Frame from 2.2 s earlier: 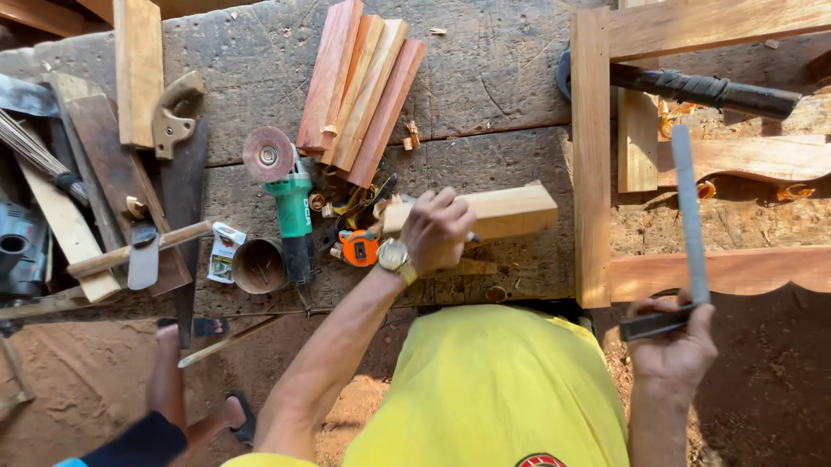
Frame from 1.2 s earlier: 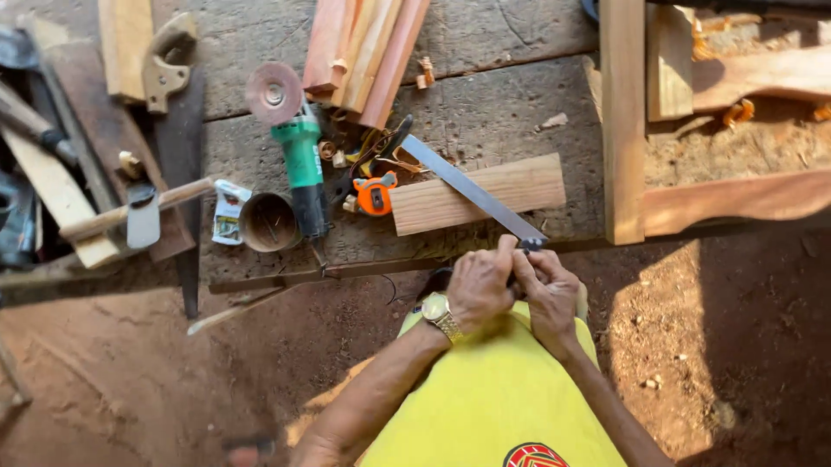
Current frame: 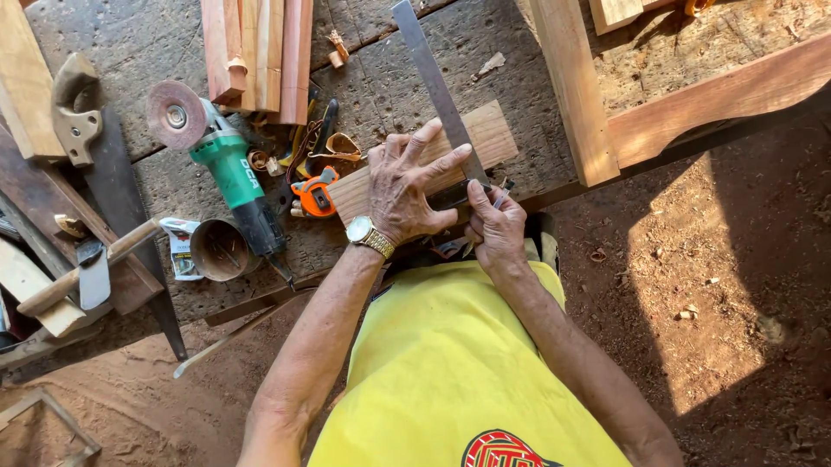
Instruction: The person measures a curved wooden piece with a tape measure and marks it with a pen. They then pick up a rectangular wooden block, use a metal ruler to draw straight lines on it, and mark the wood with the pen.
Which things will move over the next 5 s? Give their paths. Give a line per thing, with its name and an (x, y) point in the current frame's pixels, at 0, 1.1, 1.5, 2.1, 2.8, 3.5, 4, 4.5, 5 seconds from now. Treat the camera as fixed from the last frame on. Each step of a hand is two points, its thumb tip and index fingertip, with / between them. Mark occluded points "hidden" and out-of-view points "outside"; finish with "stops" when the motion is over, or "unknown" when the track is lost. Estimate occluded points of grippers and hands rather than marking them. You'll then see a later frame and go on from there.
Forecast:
metal try square with black handle: (451, 119) (440, 116) (427, 119) (422, 117) (426, 141) (335, 227) (344, 213) (335, 208) (330, 208)
silver pen: hidden hidden (479, 174) (468, 157) (579, 206) (445, 262) (375, 291) stops
left hand: (451, 209)/(472, 146) (444, 205)/(459, 150) (441, 213)/(449, 157) (437, 214)/(444, 158) (424, 212)/(423, 194) (353, 311)/(349, 307) (368, 262)/(376, 255) (366, 256)/(375, 250) (361, 254)/(370, 248)
right hand: (477, 182)/(475, 195) (517, 177)/(510, 199) (470, 158)/(456, 145) (456, 146)/(444, 137) (584, 173)/(546, 188) (388, 300)/(373, 276) (401, 265)/(384, 250) (391, 260)/(384, 245) (388, 259)/(382, 242)

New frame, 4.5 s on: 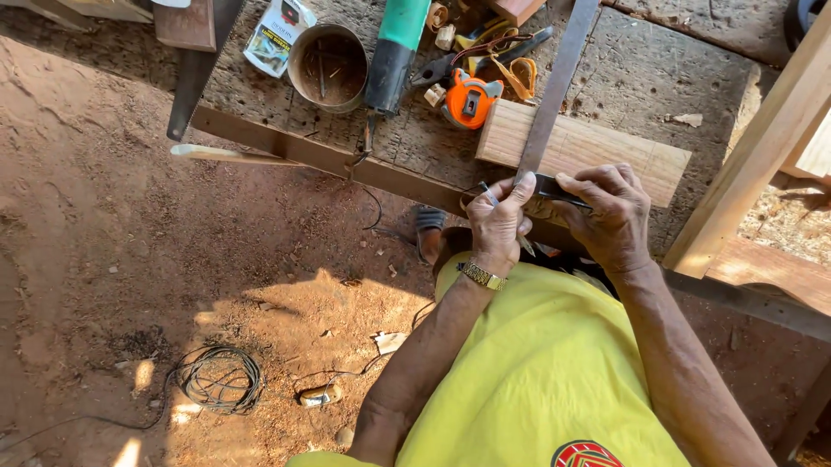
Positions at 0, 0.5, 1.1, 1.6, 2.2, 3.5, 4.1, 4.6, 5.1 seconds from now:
metal try square with black handle: (547, 114) (546, 110) (542, 109) (543, 104) (548, 96) (776, 202) outside outside outside
silver pen: (504, 214) (508, 214) (507, 213) (458, 230) (511, 141) (558, 134) (567, 140) (574, 144) (575, 111)
pale striped-grain wooden block: (583, 153) (583, 153) (583, 153) (583, 153) (583, 153) (576, 146) (657, 53) (643, 56) (643, 56)
smooth tan wooden block: hidden hidden hidden hidden hidden hidden (600, 141) (601, 163) (583, 152)
left hand: (530, 177)/(527, 178) (533, 172)/(527, 173) (527, 169)/(523, 171) (432, 189)/(460, 187) (523, 135)/(527, 120) (550, 175)/(579, 95) (656, 130)/(658, 48) (565, 163)/(580, 142) (577, 151)/(587, 113)
right hand: (549, 197)/(561, 180) (551, 194)/(564, 176) (550, 197)/(532, 139) (557, 201)/(521, 147) (560, 203)/(524, 153) (766, 260)/(786, 250) outside outside outside

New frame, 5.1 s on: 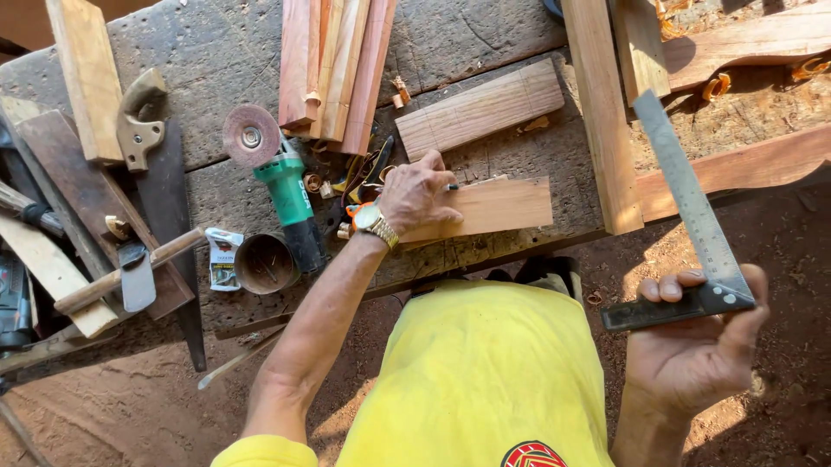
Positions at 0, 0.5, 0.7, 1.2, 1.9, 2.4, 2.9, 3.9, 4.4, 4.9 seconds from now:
metal try square with black handle: (704, 227) (579, 233) (550, 231) (482, 198) (480, 228) (479, 227) (478, 228) (470, 204) stops
silver pen: (441, 188) (440, 198) (504, 237) (487, 262) (514, 260) (513, 265) (513, 266) (497, 224) (502, 225) (510, 230)
smooth tan wooden block: (470, 210) (441, 216) stops
left hand: (463, 214)/(452, 182) (492, 273)/(461, 191) (519, 280)/(515, 201) (449, 207)/(452, 199) (453, 191)/(452, 162) (458, 190)/(455, 167) (464, 195)/(456, 168) (471, 199)/(454, 167) stops
right hand: (750, 316)/(749, 270) (548, 274)/(544, 256) (515, 271)/(512, 250) (509, 233)/(500, 245) (488, 254)/(493, 265) (489, 261)/(492, 262) (487, 264)/(492, 268) (494, 226)/(489, 208) (499, 226)/(492, 209) (504, 231)/(497, 214)

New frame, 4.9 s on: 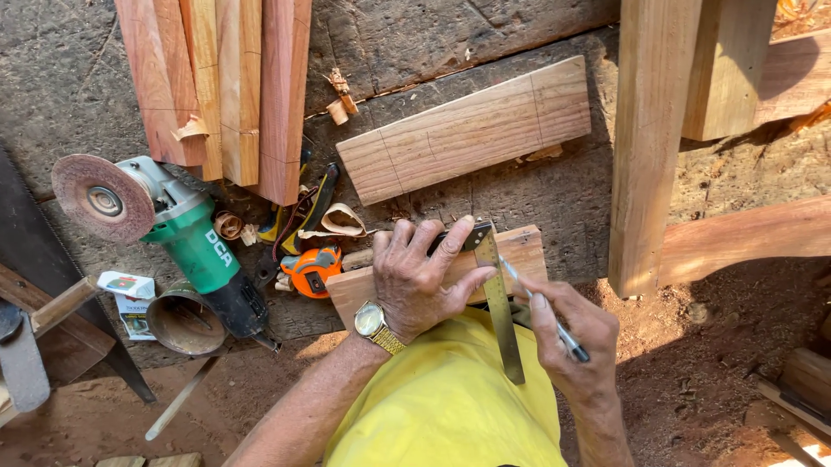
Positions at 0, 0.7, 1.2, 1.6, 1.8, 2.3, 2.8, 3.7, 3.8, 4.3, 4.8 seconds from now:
metal try square with black handle: (496, 288) (609, 368) outside (428, 401) (427, 381) (427, 319) (426, 314) (426, 316) (426, 316) (426, 317) (419, 330)
silver pen: (543, 309) outside outside (341, 357) (364, 333) (405, 377) (406, 361) (404, 362) (404, 362) (401, 363) (342, 384)
smooth tan wooden block: (438, 279) (438, 279) (438, 279) (438, 279) (461, 292) (477, 293) stops
left hand: (494, 266)/(468, 217) (443, 435)/(425, 361) outside (368, 348)/(338, 343) (393, 325)/(363, 323) (423, 353)/(421, 351) (428, 334)/(434, 353) (427, 335)/(433, 353) (427, 335)/(433, 353) (424, 333)/(428, 351) (316, 444)/(351, 352)
right hand: (534, 307)/(525, 281) (461, 379)/(469, 323) outside (472, 361)/(451, 337) (458, 330)/(443, 304) (441, 277)/(422, 253) (436, 278)/(418, 253) (435, 279)/(419, 254) (435, 279)/(418, 254) (427, 302)/(421, 252) (421, 313)/(414, 249)

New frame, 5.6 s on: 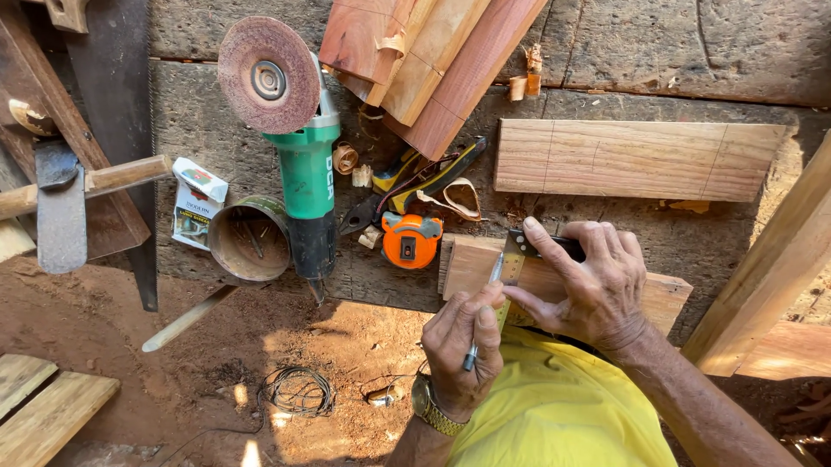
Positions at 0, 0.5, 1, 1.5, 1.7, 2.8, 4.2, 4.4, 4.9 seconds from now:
metal try square with black handle: (504, 292) (520, 277) (539, 263) (526, 379) (623, 350) outside outside outside outside
silver pen: (484, 311) (486, 315) (491, 309) (437, 386) (378, 392) (504, 222) (540, 151) (547, 151) (540, 180)
smooth tan wooden block: (564, 288) (564, 288) (564, 288) (564, 288) (564, 288) (559, 255) (633, 175) (633, 180) (630, 211)
left hand: (492, 307)/(498, 284) (490, 315)/(501, 292) (497, 311)/(507, 287) (431, 382)/(459, 368) (404, 372)/(397, 359) (494, 280)/(521, 209) (557, 196)/(568, 115) (551, 188)/(580, 119) (533, 224)/(569, 160)
right hand: (504, 288)/(529, 223) (505, 285)/(533, 219) (508, 280)/(537, 216) (524, 274)/(550, 216) (684, 252)/(725, 241) outside (681, 255)/(702, 267) (675, 259)/(687, 268) (660, 247)/(669, 271)

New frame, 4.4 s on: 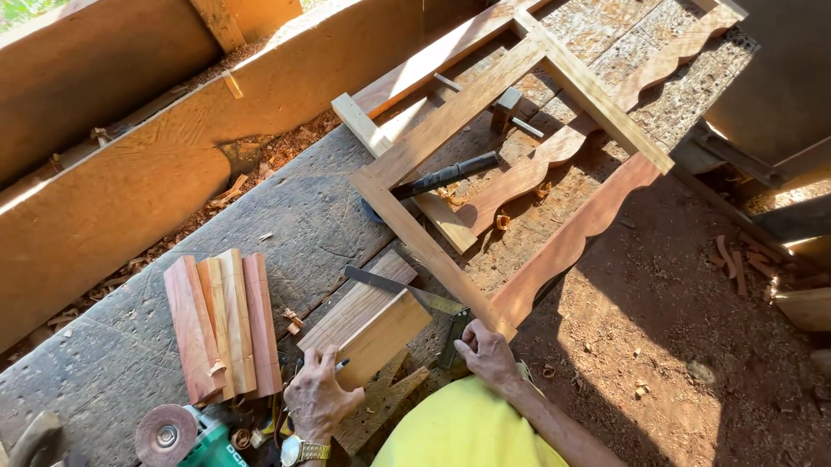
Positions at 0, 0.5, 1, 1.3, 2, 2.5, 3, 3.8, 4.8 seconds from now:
metal try square with black handle: (422, 297) (415, 297) (390, 309) (380, 318) (354, 331) stops
silver pen: (336, 368) (335, 382) (362, 386) (361, 385) (367, 391) (485, 295) (419, 349) (426, 350) (466, 320)
smooth tan wooden block: (370, 345) (370, 357) (389, 369) (391, 375) (392, 364) (384, 364) (392, 368) (328, 356) (381, 367)
left hand: (359, 379)/(334, 347) (356, 401)/(337, 364) (383, 397)/(359, 390) (371, 386)/(365, 393) (378, 396)/(369, 393) (376, 406)/(357, 390) (376, 403)/(363, 397) (352, 376)/(341, 363) (324, 410)/(303, 395)
right hand: (459, 345)/(467, 343) (449, 348)/(465, 352) (416, 385)/(419, 379) (414, 389)/(417, 384) (358, 401)/(360, 392) (503, 268)/(496, 262) (404, 351)/(397, 342) (397, 380)/(401, 339) (442, 351)/(436, 319)

